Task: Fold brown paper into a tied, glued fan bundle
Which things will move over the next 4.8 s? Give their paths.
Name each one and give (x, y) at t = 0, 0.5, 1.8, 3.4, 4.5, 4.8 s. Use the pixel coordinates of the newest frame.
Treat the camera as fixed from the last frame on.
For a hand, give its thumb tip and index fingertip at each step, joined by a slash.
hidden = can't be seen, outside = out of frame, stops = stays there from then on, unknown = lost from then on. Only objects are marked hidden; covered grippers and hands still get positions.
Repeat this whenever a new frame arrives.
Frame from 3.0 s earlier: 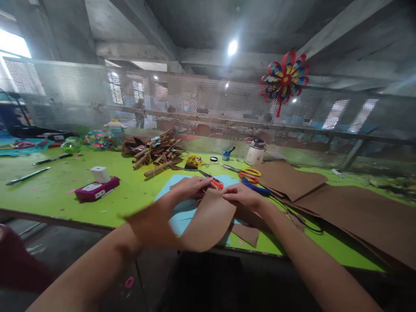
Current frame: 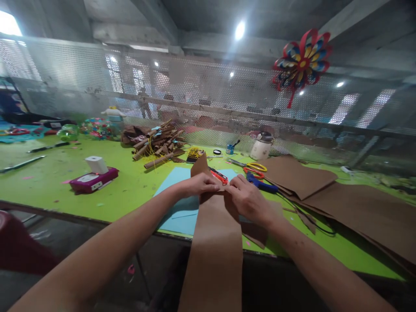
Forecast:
long brown paper strip: (215, 247) (217, 248) (233, 246) (167, 227) (211, 256) (215, 255)
left hand: (222, 190)/(208, 194) (222, 189)/(216, 196) (221, 191)/(210, 199) (220, 179)/(219, 187) (216, 192)/(218, 192) (216, 194)/(218, 195)
right hand: (231, 192)/(227, 195) (227, 189)/(228, 197) (233, 187)/(234, 187) (222, 201)/(223, 204) (228, 196)/(229, 199) (229, 198)/(226, 199)

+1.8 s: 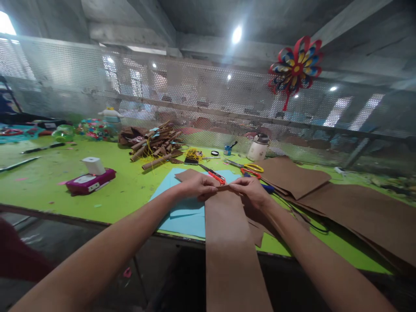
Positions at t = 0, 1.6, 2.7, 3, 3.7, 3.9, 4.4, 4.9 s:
long brown paper strip: (231, 245) (165, 228) (209, 256) (213, 255) (212, 252) (212, 253) (224, 251) (219, 248)
left hand: (218, 191)/(208, 199) (217, 180)/(217, 188) (214, 193)/(216, 193) (214, 194)/(216, 196) (207, 195)/(210, 198) (209, 195)/(210, 198) (215, 189)/(209, 196) (218, 190)/(215, 196)
right hand: (231, 187)/(231, 188) (220, 201)/(221, 204) (225, 196)/(226, 199) (226, 198)/(224, 199) (232, 200)/(230, 203) (230, 202)/(227, 202) (231, 198)/(230, 200) (229, 194)/(224, 194)

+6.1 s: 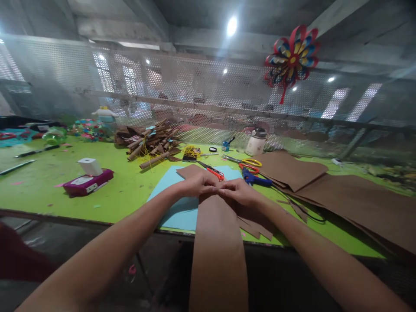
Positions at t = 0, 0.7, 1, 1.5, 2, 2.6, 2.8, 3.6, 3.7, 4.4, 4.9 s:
long brown paper strip: (219, 247) (215, 245) (215, 239) (210, 241) (222, 240) (210, 253) (208, 254) (214, 251) (213, 252) (223, 245) (217, 245)
left hand: (219, 191)/(217, 194) (215, 188)/(205, 196) (215, 189)/(207, 196) (215, 191)/(214, 194) (214, 180)/(213, 188) (213, 190)/(213, 192) (215, 191)/(213, 193) (208, 192)/(211, 194) (210, 193)/(212, 195) (217, 182)/(212, 190) (217, 187)/(206, 192)
right hand: (220, 192)/(219, 195) (227, 188)/(234, 196) (227, 189)/(232, 195) (224, 196)/(217, 190) (217, 198)/(221, 201) (223, 194)/(220, 197) (225, 195)/(223, 198) (234, 199)/(232, 200) (234, 200)/(231, 199) (229, 189)/(228, 192) (226, 190)/(221, 185)

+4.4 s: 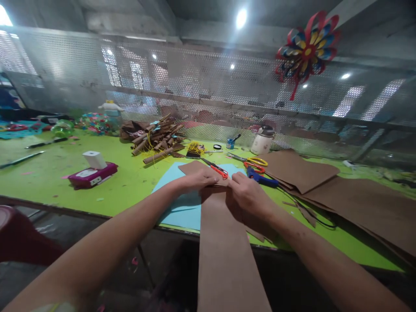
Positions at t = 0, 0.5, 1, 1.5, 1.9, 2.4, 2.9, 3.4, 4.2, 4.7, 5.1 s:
long brown paper strip: (226, 245) (219, 245) (224, 246) (227, 244) (233, 243) (232, 241) (229, 240) (230, 242) (229, 243) (232, 238) (223, 242)
left hand: (221, 181)/(215, 188) (221, 186)/(209, 190) (221, 186)/(210, 192) (221, 191)/(215, 193) (221, 189)/(216, 192) (221, 189)/(220, 190) (221, 183)/(216, 190) (221, 184)/(216, 192) (220, 185)/(217, 192) (220, 179)/(211, 188) (222, 185)/(217, 192)
right hand: (233, 188)/(232, 191) (230, 189)/(225, 184) (227, 189)/(229, 193) (227, 188)/(228, 188) (229, 184)/(229, 187) (230, 178)/(229, 184) (232, 176)/(231, 183) (230, 177)/(229, 185) (230, 181)/(233, 189) (235, 175)/(228, 174) (231, 191)/(224, 185)

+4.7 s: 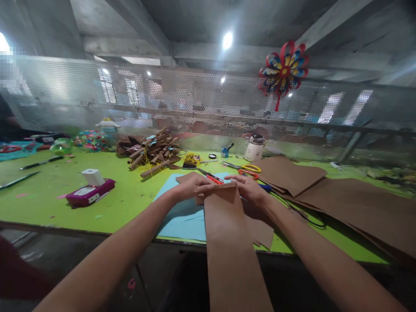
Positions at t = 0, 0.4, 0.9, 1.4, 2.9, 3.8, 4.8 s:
long brown paper strip: (231, 244) (222, 249) (259, 216) (205, 227) (222, 257) (221, 249) (227, 250)
left hand: (216, 188)/(208, 197) (218, 193)/(214, 201) (213, 177)/(218, 187) (217, 199)/(216, 200) (217, 195)/(212, 200) (218, 196)/(220, 200) (220, 197)/(223, 199)
right hand: (230, 183)/(224, 183) (226, 199)/(220, 193) unknown

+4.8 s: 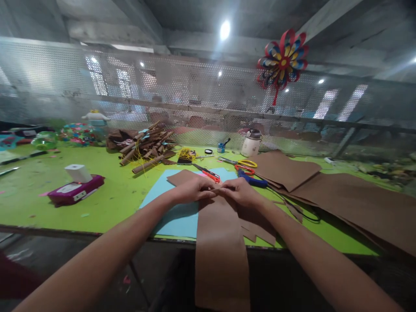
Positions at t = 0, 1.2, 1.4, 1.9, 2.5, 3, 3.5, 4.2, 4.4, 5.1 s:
long brown paper strip: (221, 248) (232, 239) (232, 230) (220, 249) (197, 258) (211, 255) (213, 257) (209, 262) (211, 261) (216, 254)
left hand: (215, 194)/(217, 196) (217, 188)/(209, 195) (217, 191)/(218, 195) (210, 178)/(211, 183) (210, 193)/(209, 195) (215, 195)/(214, 197) (205, 194)/(208, 196) (207, 195)/(209, 196) (207, 195)/(209, 196) (211, 192)/(208, 196)
right hand: (220, 191)/(218, 194) (232, 175)/(228, 185) (226, 193)/(217, 183) (225, 188)/(219, 189) (220, 196)/(219, 197) (220, 196)/(219, 198) (228, 198)/(227, 199) (226, 201)/(225, 199) (227, 199)/(226, 200) (227, 196)/(223, 197)

